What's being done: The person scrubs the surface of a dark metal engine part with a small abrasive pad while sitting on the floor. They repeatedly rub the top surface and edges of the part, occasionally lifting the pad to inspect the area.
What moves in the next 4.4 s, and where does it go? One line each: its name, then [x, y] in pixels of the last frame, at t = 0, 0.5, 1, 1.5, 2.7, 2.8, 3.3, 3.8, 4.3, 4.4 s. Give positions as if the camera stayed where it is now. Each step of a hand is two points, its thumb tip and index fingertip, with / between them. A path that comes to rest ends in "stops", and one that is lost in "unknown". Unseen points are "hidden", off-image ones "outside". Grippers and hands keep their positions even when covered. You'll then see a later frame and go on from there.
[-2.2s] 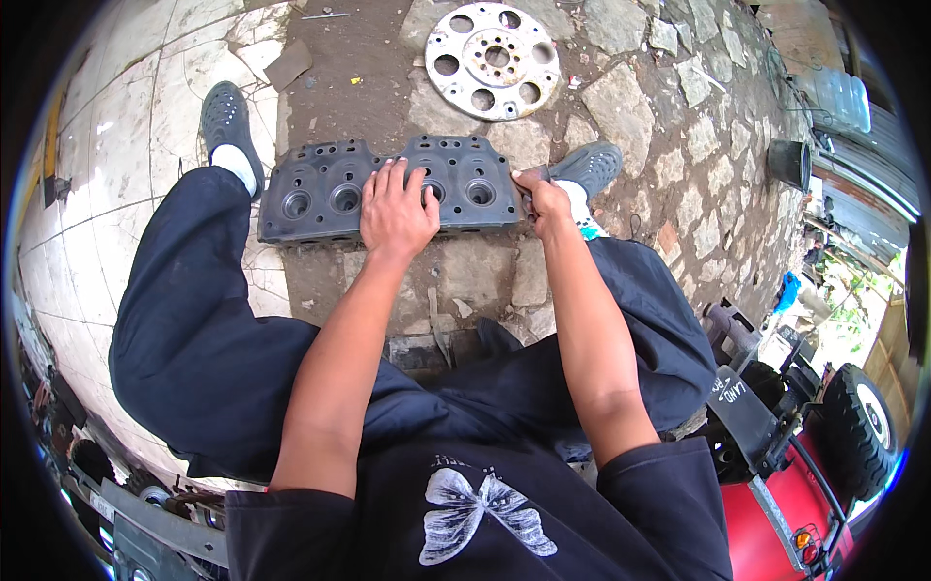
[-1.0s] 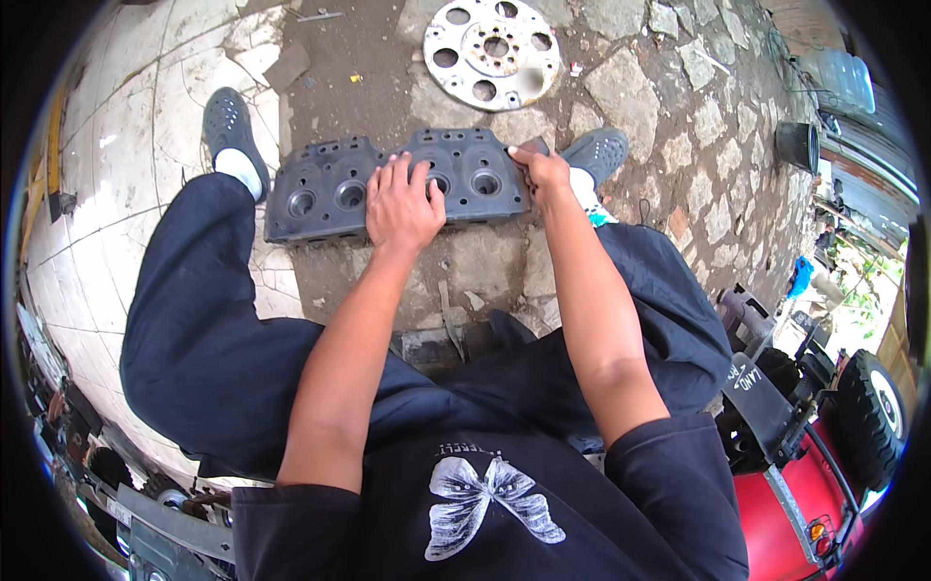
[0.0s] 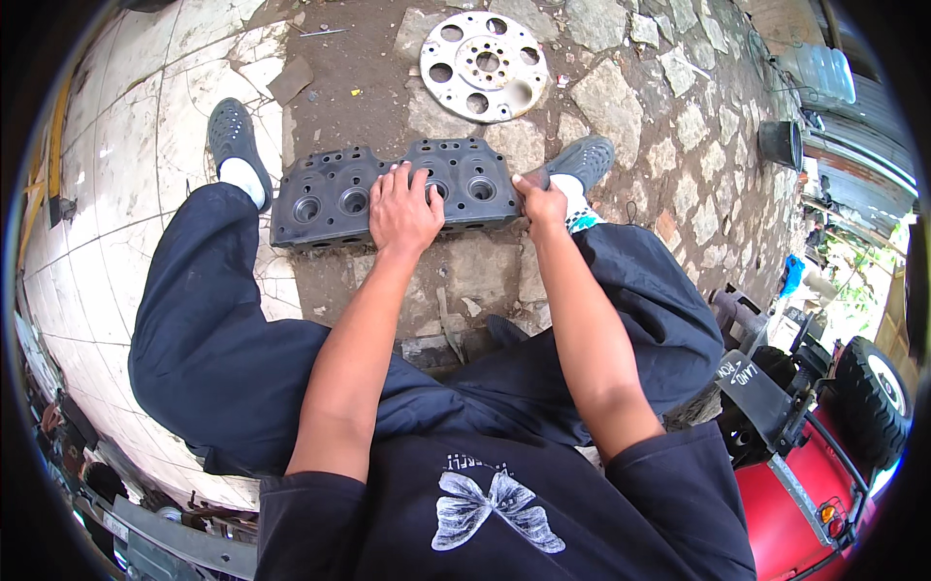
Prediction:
small brown abrasive pad: [535, 179] [539, 196] [538, 185] [531, 175] [540, 201] [545, 211] [544, 199] [542, 205] [539, 190] [538, 195]
right hand: [511, 181]/[539, 184] [518, 193]/[538, 194] [515, 188]/[529, 189] [513, 182]/[524, 186] [519, 203]/[535, 206] [519, 210]/[537, 211] [518, 205]/[536, 206] [516, 201]/[529, 202] [519, 187]/[532, 189] [516, 193]/[533, 194]

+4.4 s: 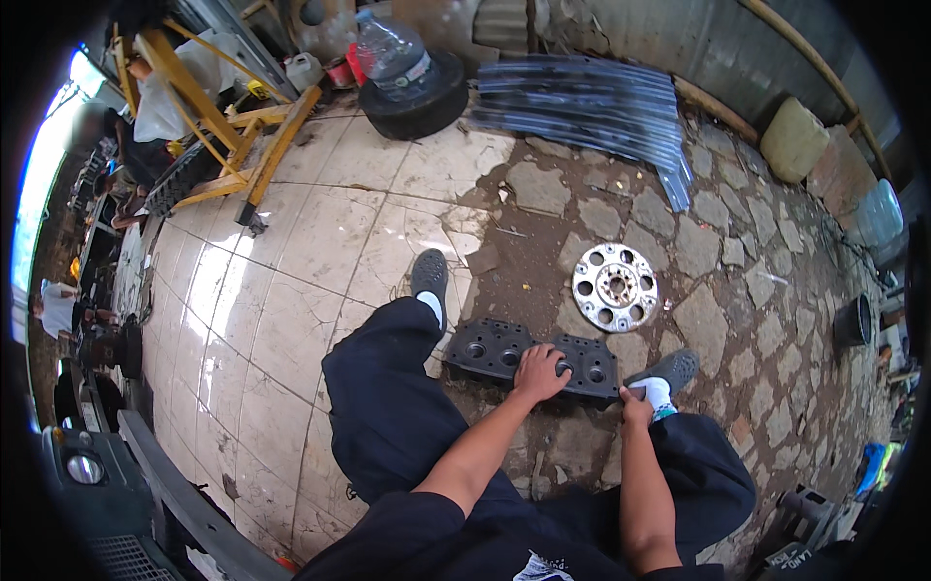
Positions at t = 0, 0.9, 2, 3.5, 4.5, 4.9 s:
small brown abrasive pad: [636, 394] [563, 414] [559, 399] [556, 395] [582, 383] [581, 383]
left hand: [566, 372]/[560, 355] [555, 400]/[554, 385] [553, 392]/[548, 377] [551, 394]/[551, 380] [534, 358]/[526, 343] [536, 362]/[526, 346]
right hand: [620, 389]/[633, 393] [578, 399]/[579, 391] [571, 387]/[585, 374] [555, 398]/[565, 390] [580, 391]/[579, 384] [583, 386]/[580, 384]

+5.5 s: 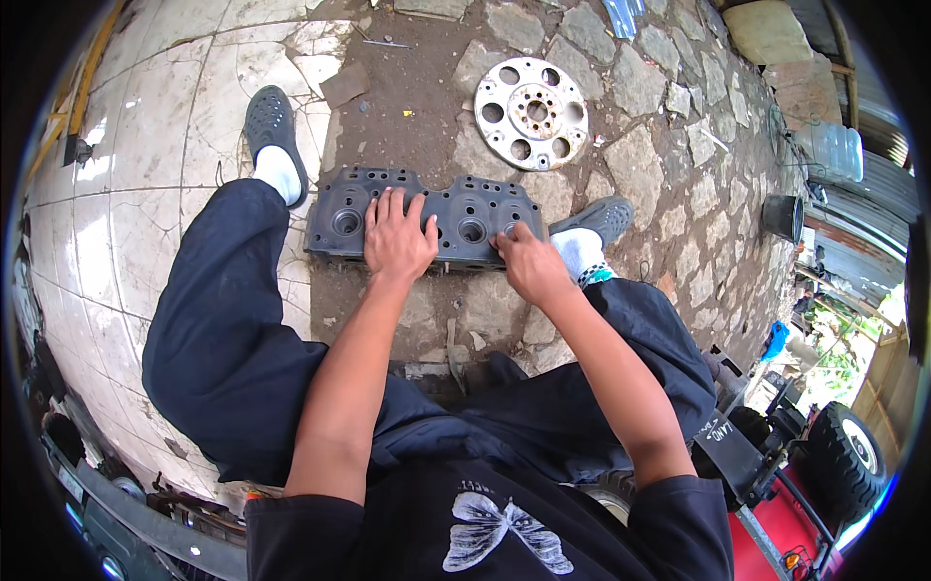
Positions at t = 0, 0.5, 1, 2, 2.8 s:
small brown abrasive pad: [499, 240] [498, 233] [497, 215] [505, 239] [526, 262]
right hand: [502, 245]/[499, 242] [501, 237]/[499, 237] [500, 231]/[496, 223] [513, 258]/[505, 243] [533, 269]/[529, 249]

